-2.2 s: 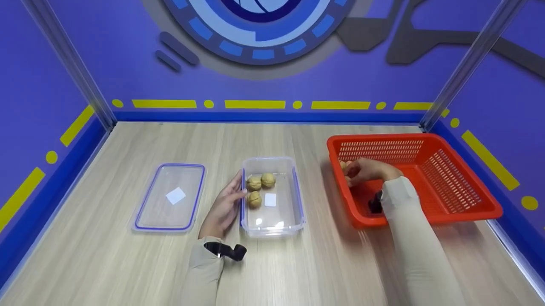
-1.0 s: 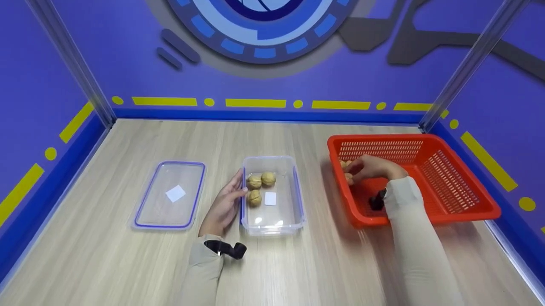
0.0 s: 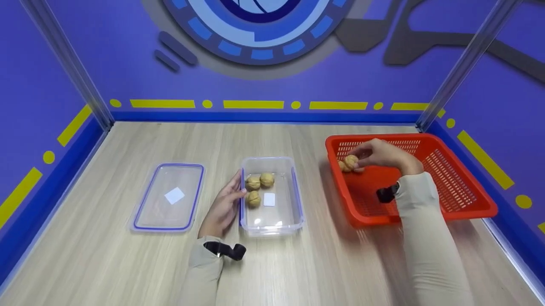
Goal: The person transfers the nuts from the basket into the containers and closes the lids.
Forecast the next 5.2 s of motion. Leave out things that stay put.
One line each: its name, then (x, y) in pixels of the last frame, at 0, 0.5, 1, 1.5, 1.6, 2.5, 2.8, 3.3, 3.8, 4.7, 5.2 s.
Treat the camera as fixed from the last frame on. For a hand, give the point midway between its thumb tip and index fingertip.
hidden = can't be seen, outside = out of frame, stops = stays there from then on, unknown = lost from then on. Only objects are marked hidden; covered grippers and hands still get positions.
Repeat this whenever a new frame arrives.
walnut: (351, 161) (344, 155) (326, 153) (300, 158) (294, 160) (267, 181) (265, 187) (267, 195) stops
right hand: (355, 164) (350, 158) (329, 157) (304, 161) (298, 163) (273, 183) (270, 189) (272, 197) (271, 199) (271, 182) (284, 161)

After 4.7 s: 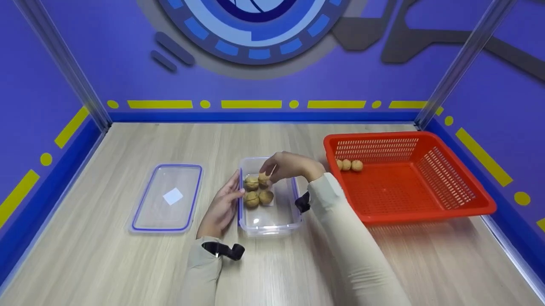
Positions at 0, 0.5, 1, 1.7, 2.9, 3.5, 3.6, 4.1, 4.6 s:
right hand: (270, 181) (282, 160) (312, 147) (338, 153) (341, 168) (340, 173) (340, 175) (342, 176) (351, 171)

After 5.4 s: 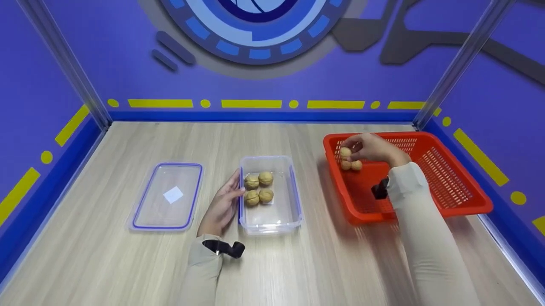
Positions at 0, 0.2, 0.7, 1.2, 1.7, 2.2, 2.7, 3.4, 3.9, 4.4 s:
walnut: (345, 153) (341, 152) (330, 152) (313, 159) (292, 164) (276, 172) (264, 180) (260, 184) stops
right hand: (347, 157) (344, 156) (333, 156) (315, 163) (295, 169) (280, 176) (268, 183) (264, 187) (266, 189) (266, 178)

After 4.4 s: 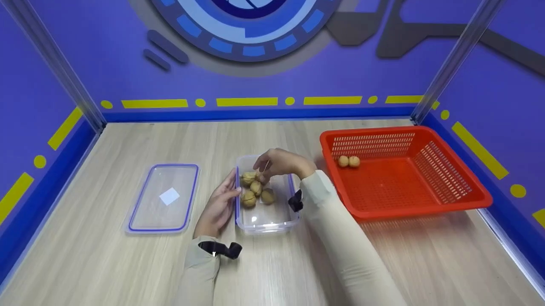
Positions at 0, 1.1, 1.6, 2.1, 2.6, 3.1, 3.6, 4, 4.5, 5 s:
walnut: (354, 162) (354, 162) (354, 162) (354, 162) (354, 162) (353, 163) (352, 168) (353, 166) (352, 156) (340, 145)
right hand: (263, 177) (298, 148) (323, 142) (338, 149) (351, 159) (353, 165) (353, 172) (354, 169) (353, 159) (342, 149)

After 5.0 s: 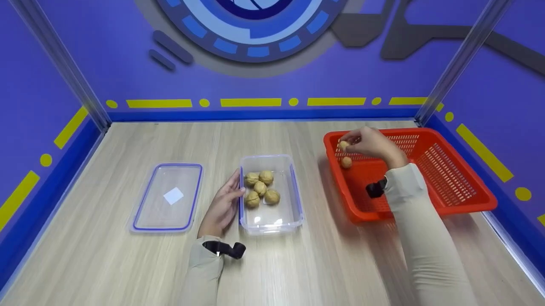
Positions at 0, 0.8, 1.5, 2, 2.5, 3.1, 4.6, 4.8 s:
walnut: (344, 146) (303, 156) (269, 183) (263, 193) (265, 198) (266, 201) stops
right hand: (346, 150) (305, 160) (273, 186) (266, 196) (269, 200) (270, 203) (278, 172) (286, 164)

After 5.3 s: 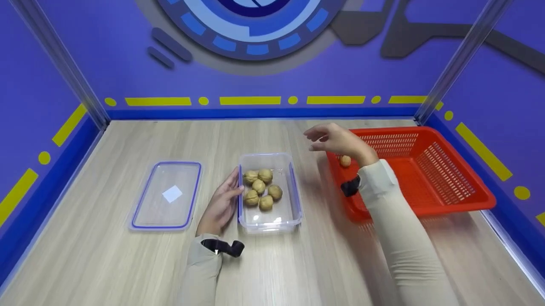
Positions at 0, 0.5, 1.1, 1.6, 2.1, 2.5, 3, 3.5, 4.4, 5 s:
walnut: (345, 161) (345, 161) (345, 161) (344, 160) (344, 166) (344, 166) (344, 165) (347, 156) (331, 144) (311, 152)
right hand: (309, 146) (336, 143) (348, 151) (347, 160) (345, 168) (345, 169) (345, 168) (349, 160) (333, 149) (311, 156)

